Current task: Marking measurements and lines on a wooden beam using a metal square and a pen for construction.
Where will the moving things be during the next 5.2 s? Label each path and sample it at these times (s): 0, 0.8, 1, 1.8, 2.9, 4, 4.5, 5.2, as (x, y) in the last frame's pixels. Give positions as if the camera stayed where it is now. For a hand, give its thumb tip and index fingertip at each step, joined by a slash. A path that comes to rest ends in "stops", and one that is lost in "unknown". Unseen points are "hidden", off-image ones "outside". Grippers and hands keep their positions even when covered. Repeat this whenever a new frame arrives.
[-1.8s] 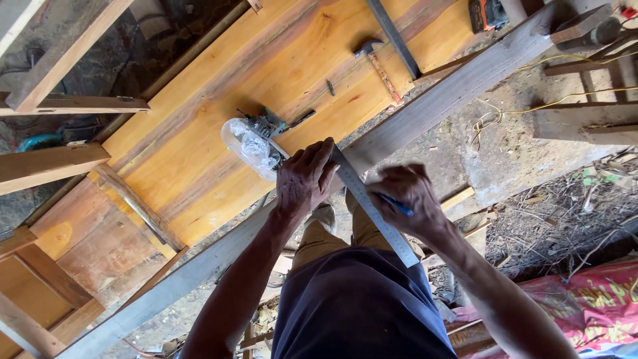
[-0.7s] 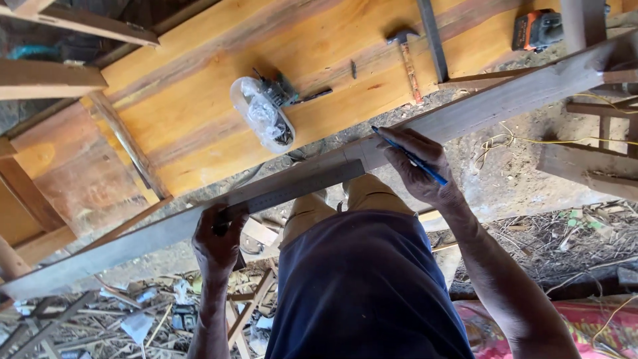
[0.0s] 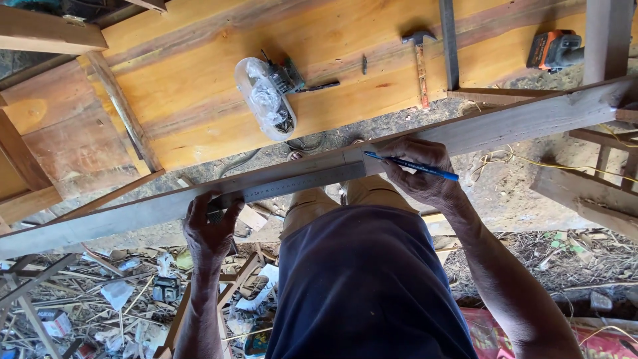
metal try square: (294, 183) (294, 183) (294, 183) (315, 176) (361, 208) (361, 204) (272, 201) (116, 272)
blue pen: (411, 166) (397, 172) (397, 172) (397, 194) (393, 207) (387, 217) (415, 209) (334, 194)
left hand: (245, 201)/(222, 190) (244, 202)/(222, 192) (244, 202)/(222, 192) (277, 152)/(275, 125) (346, 165)/(345, 125) (343, 162)/(345, 125) (218, 190)/(212, 190) (78, 300)/(84, 310)
right hand: (382, 159)/(380, 156) (369, 167)/(370, 167) (369, 167)/(369, 166) (380, 182)/(367, 169) (381, 187)/(376, 175) (370, 198)/(363, 198) (398, 188)/(392, 181) (316, 184)/(312, 170)

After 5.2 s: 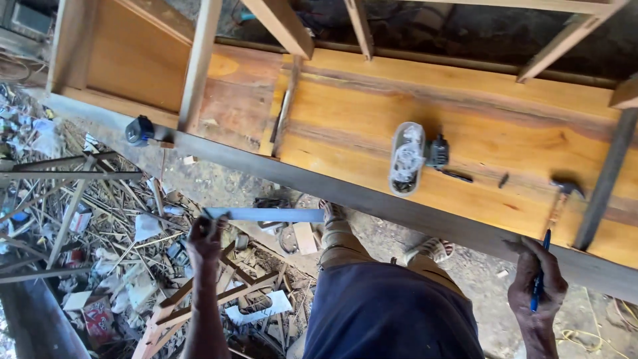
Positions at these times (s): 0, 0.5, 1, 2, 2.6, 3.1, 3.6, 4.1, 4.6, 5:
metal try square: (259, 214) (209, 166) (201, 183) (206, 157) (204, 156) (202, 155) (224, 167) stops
blue pen: (540, 271) (267, 184) (266, 174) (253, 169) (267, 178) (270, 171) (263, 167) (251, 165) (252, 172) (252, 171)
left hand: (225, 217)/(219, 227) (185, 161)/(166, 156) (165, 170)/(160, 176) (171, 149)/(161, 136) (170, 148)/(160, 135) (168, 147)/(159, 134) (235, 137)/(242, 123) (238, 148)/(241, 129) stops
right hand: (524, 253)/(523, 240) (260, 176)/(257, 163) (257, 162)/(254, 154) (249, 159)/(248, 149) (257, 172)/(261, 168) (260, 163)/(261, 162) (256, 156)/(259, 149) (247, 156)/(247, 146) (249, 163)/(248, 153) (248, 163)/(247, 152)

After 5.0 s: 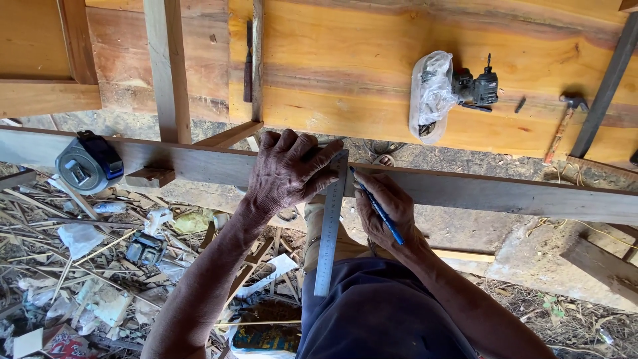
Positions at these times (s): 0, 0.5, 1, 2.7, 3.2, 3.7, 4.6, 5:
metal try square: (332, 215) (332, 214) (269, 145) outside (521, 270) (312, 281) (314, 197) (314, 193)
blue pen: (377, 205) (369, 225) (546, 246) outside (608, 301) (578, 212) (533, 244) (411, 285)
left hand: (339, 171)/(344, 140) (340, 170)/(343, 140) (193, 106)/(188, 117) unknown
right hand: (360, 191)/(353, 174) (353, 203)/(346, 193) (528, 219)/(519, 199) outside (558, 280)/(584, 251) (536, 210)/(565, 182) (508, 227)/(528, 220) (396, 265)/(396, 250)

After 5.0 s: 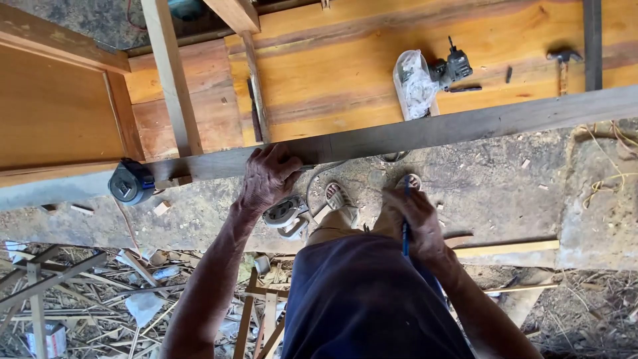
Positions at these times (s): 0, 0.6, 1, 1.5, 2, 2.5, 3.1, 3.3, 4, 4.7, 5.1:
metal try square: (306, 168) (307, 167) (308, 166) (321, 165) (322, 165) (323, 165) (314, 194) (311, 205) (285, 236) (269, 230) (277, 231)
blue pen: (406, 219) (342, 202) (334, 192) (349, 199) (349, 195) (349, 192) (399, 197) (431, 223) (437, 181) (412, 155) (414, 157)
left hand: (300, 168)/(296, 168) (301, 167)/(297, 169) (301, 167)/(296, 168) (314, 165)/(309, 167) (317, 166)/(311, 166) (317, 167)/(311, 167) (313, 171)/(304, 181) (303, 209)/(297, 215) (274, 221)/(273, 218) (272, 234)/(272, 234) (285, 220)/(284, 222)
right hand: (388, 207)/(382, 190) (332, 193)/(322, 186) (327, 184)/(317, 179) (340, 190)/(329, 184) (340, 184)/(330, 178) (340, 182)/(329, 175) (384, 182)/(375, 172) (421, 212)/(415, 199) (414, 166)/(416, 174) (393, 150)/(405, 157) (394, 150)/(405, 157)

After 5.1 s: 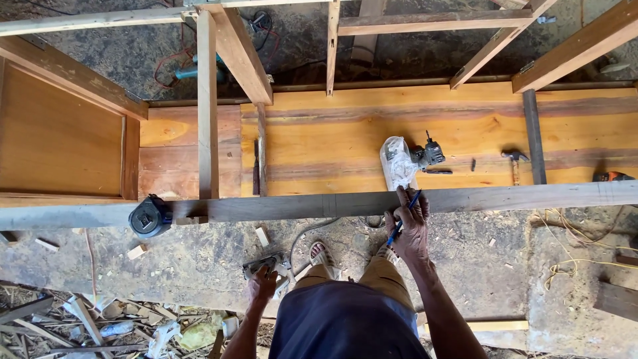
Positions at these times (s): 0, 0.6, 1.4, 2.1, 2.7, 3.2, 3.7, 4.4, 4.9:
metal try square: (265, 282) (276, 286) (263, 281) (247, 274) (187, 177) (260, 115) (317, 182) (300, 243) (276, 271)
blue pen: (404, 218) (406, 215) (407, 215) (417, 195) (418, 187) (475, 189) (567, 196) (589, 201) (439, 187)
left hand: (276, 271)/(274, 273) (274, 284)/(270, 284) (267, 281)/(264, 282) (224, 327)/(233, 324) (191, 258)/(200, 235) (226, 162)/(241, 159) (280, 209)/(284, 230) (271, 297)/(281, 289) (252, 332)/(260, 318)
right hand: (388, 212)/(397, 218) (386, 210)/(396, 218) (386, 212)/(396, 218) (398, 198)/(408, 200) (401, 192)/(406, 192) (461, 182)/(465, 180) (550, 188)/(559, 188) (571, 191)/(574, 191) (417, 189)/(424, 188)

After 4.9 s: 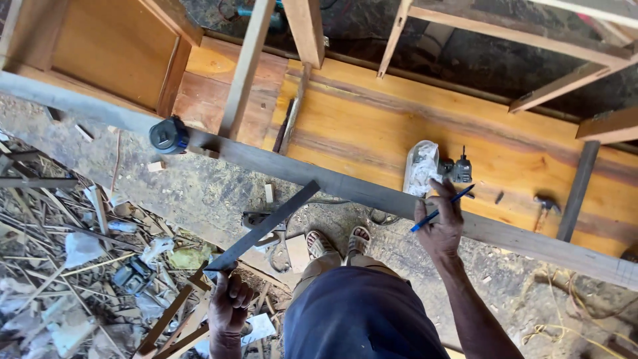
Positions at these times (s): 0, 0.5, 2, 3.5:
metal try square: (261, 229) (287, 207) (186, 134) (26, 52)
blue pen: (442, 208) (395, 221) (374, 186) (41, 64)
left hand: (222, 274)/(233, 265) (265, 263)/(266, 249) (244, 204)/(230, 189) outside
right hand: (420, 202)/(426, 204) (375, 216)/(378, 211) (355, 188)/(355, 183) (32, 62)/(34, 62)

